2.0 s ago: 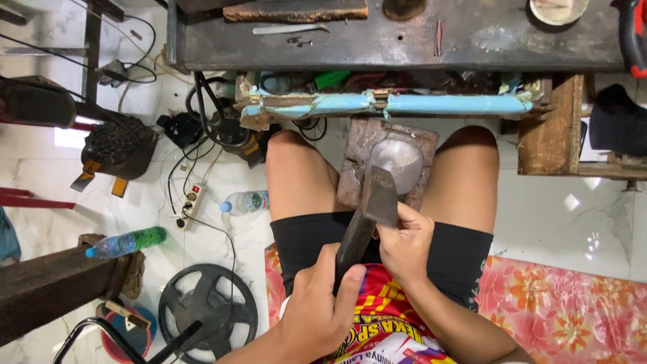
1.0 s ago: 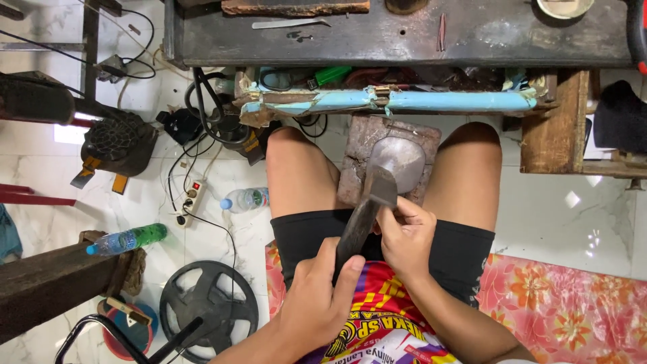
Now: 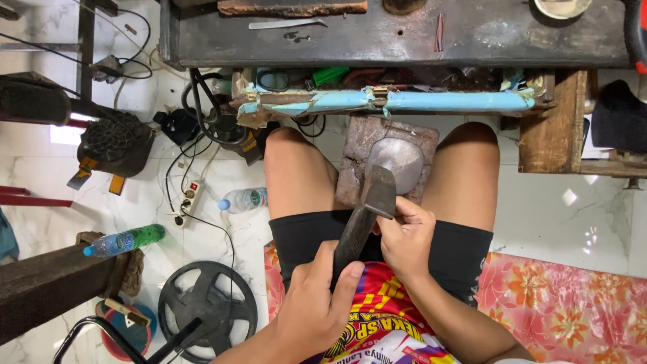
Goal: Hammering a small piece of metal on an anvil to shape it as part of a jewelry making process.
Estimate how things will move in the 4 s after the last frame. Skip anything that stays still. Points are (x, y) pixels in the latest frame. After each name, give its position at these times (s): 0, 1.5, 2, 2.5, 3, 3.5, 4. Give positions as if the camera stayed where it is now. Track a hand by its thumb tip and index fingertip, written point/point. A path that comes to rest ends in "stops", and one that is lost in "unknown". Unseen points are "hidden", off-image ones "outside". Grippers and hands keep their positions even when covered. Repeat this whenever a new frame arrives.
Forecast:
hammer with dark handle: (360, 222) (335, 216) stops
left hand: (355, 265)/(350, 258) (337, 238)/(331, 242) stops
right hand: (381, 207)/(380, 229) (391, 202)/(377, 209) (397, 207)/(379, 214) (393, 209)/(373, 215) stops

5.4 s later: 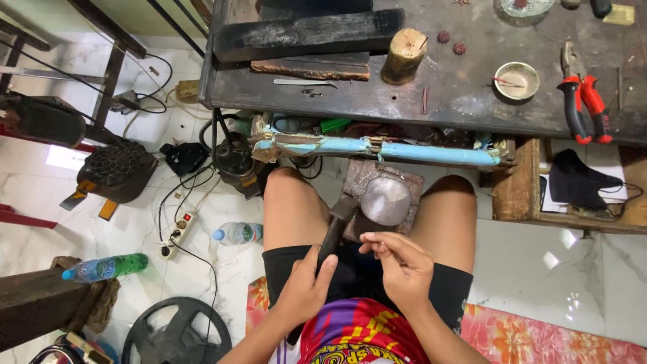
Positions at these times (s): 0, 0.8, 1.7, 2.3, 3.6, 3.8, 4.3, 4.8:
hammer with dark handle: (333, 237) (350, 228) (347, 206) (347, 206) (347, 206) (342, 202) (337, 222) (337, 228)
thin metal strip: hidden (387, 227) (391, 237) (394, 201) (366, 98) stops
left hand: (333, 257)/(331, 260) (353, 239)/(328, 255) (365, 240)/(367, 232) (364, 201)/(359, 206) (337, 238)/(335, 252) (359, 248)/(371, 278) (367, 254)/(370, 262) (371, 252)/(372, 262)
right hand: (378, 241)/(367, 236) (394, 231)/(391, 232) (410, 240)/(412, 229) (430, 205)/(423, 193) (424, 181)/(426, 185) (439, 165)/(442, 167) (429, 104)/(433, 101) (434, 104)/(438, 97)

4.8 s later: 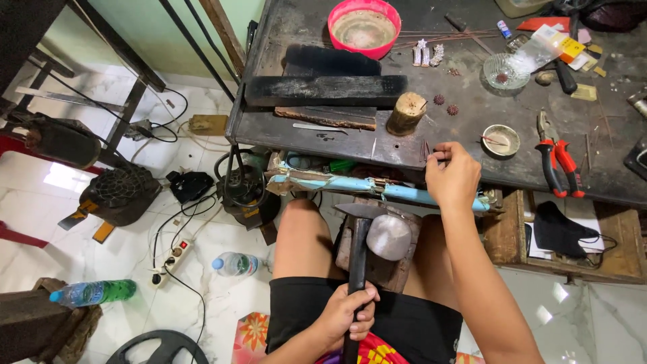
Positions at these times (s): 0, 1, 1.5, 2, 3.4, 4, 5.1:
hammer with dark handle: (358, 258) (358, 284) (397, 260) (399, 251) (435, 225) (421, 224) (415, 229)
thin copper wire piece: (427, 151) (377, 260) hidden hidden hidden hidden hidden
left hand: (375, 288)/(375, 299) (330, 326)/(326, 299) (354, 320)/(350, 303) (352, 316)/(350, 296) (357, 322)/(349, 289) (353, 321)/(349, 289) (352, 319)/(347, 286)
right hand: (434, 157)/(437, 152) (381, 274)/(378, 268) (381, 271)/(384, 269) (375, 273)/(370, 278) (379, 269)/(378, 283) (382, 267)/(385, 289) (382, 266)/(380, 284)

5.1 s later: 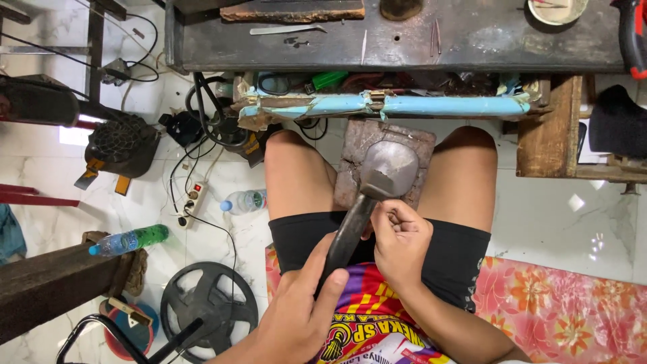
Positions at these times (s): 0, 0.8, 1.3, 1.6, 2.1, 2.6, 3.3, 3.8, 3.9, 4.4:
hammer with dark handle: (351, 229) (350, 229) (350, 232) (322, 224) (331, 225) (330, 224) (330, 222) (322, 226) (332, 234) (352, 235)
left hand: (340, 277)/(338, 235) (337, 277)/(339, 236) (337, 276)/(338, 236) (320, 258)/(323, 229) (324, 252)/(324, 231) (325, 252)/(325, 230) (326, 252)/(329, 232) (317, 262)/(327, 235) (322, 274)/(328, 240) (336, 281)/(335, 242)
right hand: (379, 206)/(377, 227) (377, 207)/(372, 224) (379, 203)/(375, 226) (376, 202)/(364, 208) (391, 209)/(377, 212) (379, 212)/(381, 207) (383, 206)/(376, 205) (376, 203)/(368, 208) (376, 202)/(368, 207) (377, 208)/(368, 216)

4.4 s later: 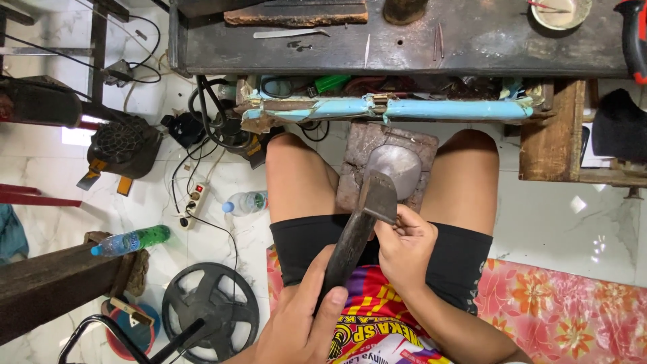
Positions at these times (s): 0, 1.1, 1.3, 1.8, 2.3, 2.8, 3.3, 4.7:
hammer with dark handle: (354, 238) (355, 231) (358, 239) (355, 238) (356, 237) (342, 232) (337, 223) (342, 219)
left hand: (338, 284)/(337, 244) (341, 280)/(340, 241) (342, 286)/(339, 243) (341, 285)/(346, 246) (343, 279)/(348, 244) (333, 271)/(337, 236) (333, 248)/(337, 226) (338, 243)/(346, 226)
right hand: (378, 210)/(370, 218) (382, 213)/(375, 224) (381, 213)/(377, 223) (380, 210)/(373, 215) (379, 211)/(372, 216) (376, 204)/(369, 209) (389, 210)/(379, 212) (378, 216)/(385, 211)

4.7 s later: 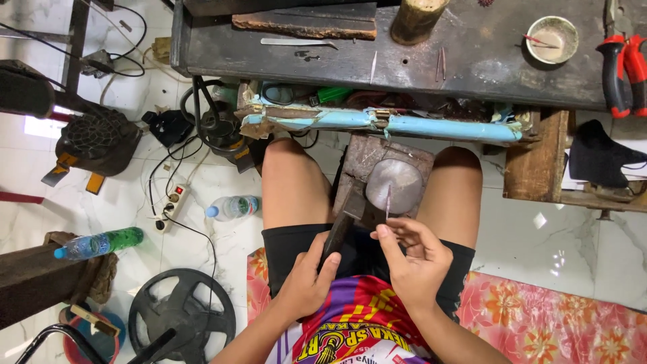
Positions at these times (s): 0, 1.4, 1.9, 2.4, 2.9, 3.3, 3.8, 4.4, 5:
hammer with dark handle: (340, 231) (326, 234) (358, 240) (361, 238) (356, 261) (360, 245) (359, 264) (362, 264) (363, 258)
left hand: (336, 254)/(342, 238) (327, 264)/(328, 259) (353, 278)/(344, 265) (356, 281)/(348, 270) (354, 293)/(345, 277) (356, 287)/(347, 272) (357, 296)/(348, 279) stops
right hand: (380, 229)/(386, 224) (377, 221)/(369, 228) (379, 222)/(375, 236) (379, 224)/(372, 234) (379, 224)/(373, 233) (381, 225)/(374, 235) (380, 225)/(372, 231) (379, 229)/(371, 234) (382, 229)/(376, 239)

